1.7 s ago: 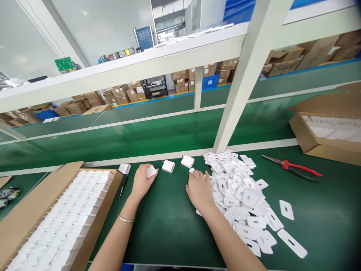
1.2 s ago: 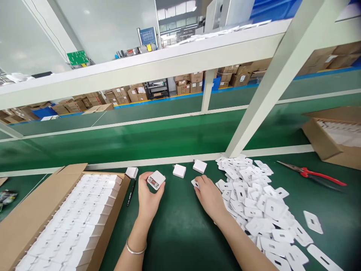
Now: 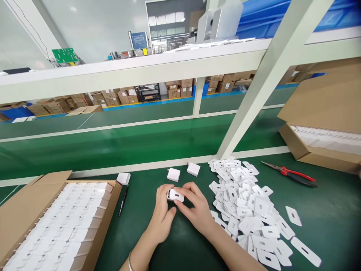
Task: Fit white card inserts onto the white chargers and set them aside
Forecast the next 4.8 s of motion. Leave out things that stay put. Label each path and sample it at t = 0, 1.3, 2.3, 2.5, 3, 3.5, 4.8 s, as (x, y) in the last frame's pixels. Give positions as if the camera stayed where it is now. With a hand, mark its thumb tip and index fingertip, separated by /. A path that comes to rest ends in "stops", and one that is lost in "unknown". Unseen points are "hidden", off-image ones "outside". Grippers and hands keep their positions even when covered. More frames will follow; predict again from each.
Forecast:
white slotted card insert: (177, 196) (175, 203) (175, 201) (174, 199) (175, 203) hidden hidden
left hand: (174, 205)/(175, 188) (169, 197)/(177, 191) (171, 196)/(179, 193) (167, 193)/(178, 189) (167, 194)/(177, 193) (167, 192)/(173, 182) outside
right hand: (179, 199)/(174, 190) (173, 202)/(174, 188) (177, 195)/(174, 191) (177, 194)/(175, 190) (172, 200)/(175, 191) (176, 206)/(175, 190) (205, 204)/(202, 195)

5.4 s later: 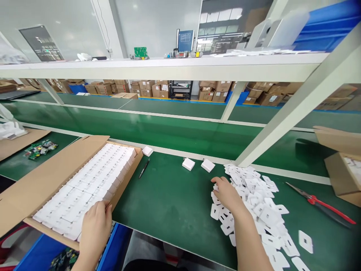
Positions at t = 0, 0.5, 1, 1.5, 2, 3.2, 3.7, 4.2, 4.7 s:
white charger: (188, 164) (188, 164) (188, 164) (188, 171) (184, 183) (187, 184) stops
white slotted card insert: (216, 187) (214, 186) (207, 182) (211, 169) (208, 172) (190, 183) stops
left hand: (110, 205)/(109, 208) (154, 158)/(150, 149) (182, 167)/(180, 154) (186, 171)/(193, 164) (177, 176)/(189, 172) (185, 180)/(192, 178) (183, 179)/(191, 173) (186, 180)/(192, 176) (186, 178)/(193, 176)
right hand: (218, 189)/(211, 182) (217, 190)/(213, 181) (214, 189)/(206, 179) (216, 169)/(214, 166) (211, 171)/(212, 169) (201, 175)/(194, 177) (190, 180)/(191, 173) stops

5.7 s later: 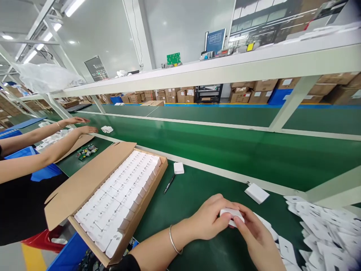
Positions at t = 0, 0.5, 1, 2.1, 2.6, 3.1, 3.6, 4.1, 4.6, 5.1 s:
white charger: (231, 216) (229, 215) (206, 229) hidden hidden (125, 220) (125, 220) (125, 220) (125, 220) hidden
white charger: (257, 193) (257, 193) (257, 193) (257, 193) (259, 196) (235, 200) (209, 205) (218, 215) (218, 218) (217, 219)
white slotted card insert: hidden hidden hidden hidden (232, 215) (236, 215) (241, 214) (225, 216) (223, 220) (222, 222)
left hand: (232, 216)/(240, 212) (212, 196)/(237, 202) (208, 240)/(205, 203) (137, 221)/(135, 212) (261, 210)/(271, 193) (243, 208)/(249, 198) (207, 196)/(220, 205) (214, 203)/(226, 215) (220, 214)/(229, 214) (218, 215)/(228, 213)
right hand: (234, 215)/(230, 205) (235, 221)/(232, 205) (219, 236)/(222, 204) (234, 225)/(231, 211) (238, 226)/(230, 212) (239, 216)/(231, 212) (245, 219)/(241, 216) (228, 223)/(222, 209) (227, 224)/(226, 205) (228, 216)/(225, 211)

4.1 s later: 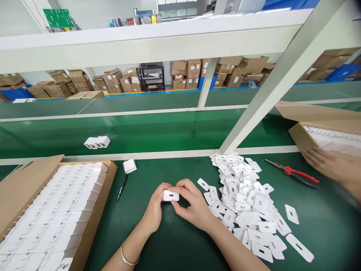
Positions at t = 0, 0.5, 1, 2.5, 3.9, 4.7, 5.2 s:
white charger: (170, 195) (170, 197) (169, 198) (171, 194) (170, 187) (61, 241) (66, 249)
left hand: (163, 189)/(174, 193) (168, 197)/(175, 192) (166, 199)/(174, 192) (164, 193)/(174, 190) (152, 180)/(167, 172) (66, 244)/(72, 221) (68, 255)/(85, 229)
right hand: (175, 200)/(168, 191) (174, 202)/(171, 186) (173, 196)/(172, 190) (168, 200)/(172, 191) (175, 196)/(173, 180) (185, 185)/(183, 176) (204, 186)/(200, 180)

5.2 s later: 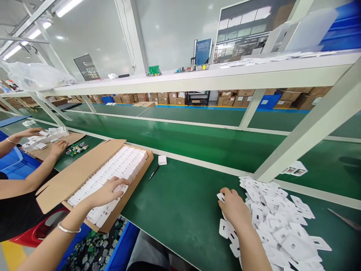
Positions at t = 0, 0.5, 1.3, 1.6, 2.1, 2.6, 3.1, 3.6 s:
white slotted card insert: (221, 197) (216, 196) (215, 194) (218, 189) (218, 192) stops
left hand: (121, 192)/(130, 185) (145, 174)/(144, 174) (152, 170)/(154, 168) (166, 169)/(167, 159) (164, 167)/(165, 159) (206, 246)/(214, 219) (205, 252)/(212, 224) (145, 213)/(140, 204)
right hand: (223, 200)/(221, 194) (222, 198)/(217, 192) (220, 198)/(216, 190) (222, 194)/(217, 189) (218, 194)/(219, 188) stops

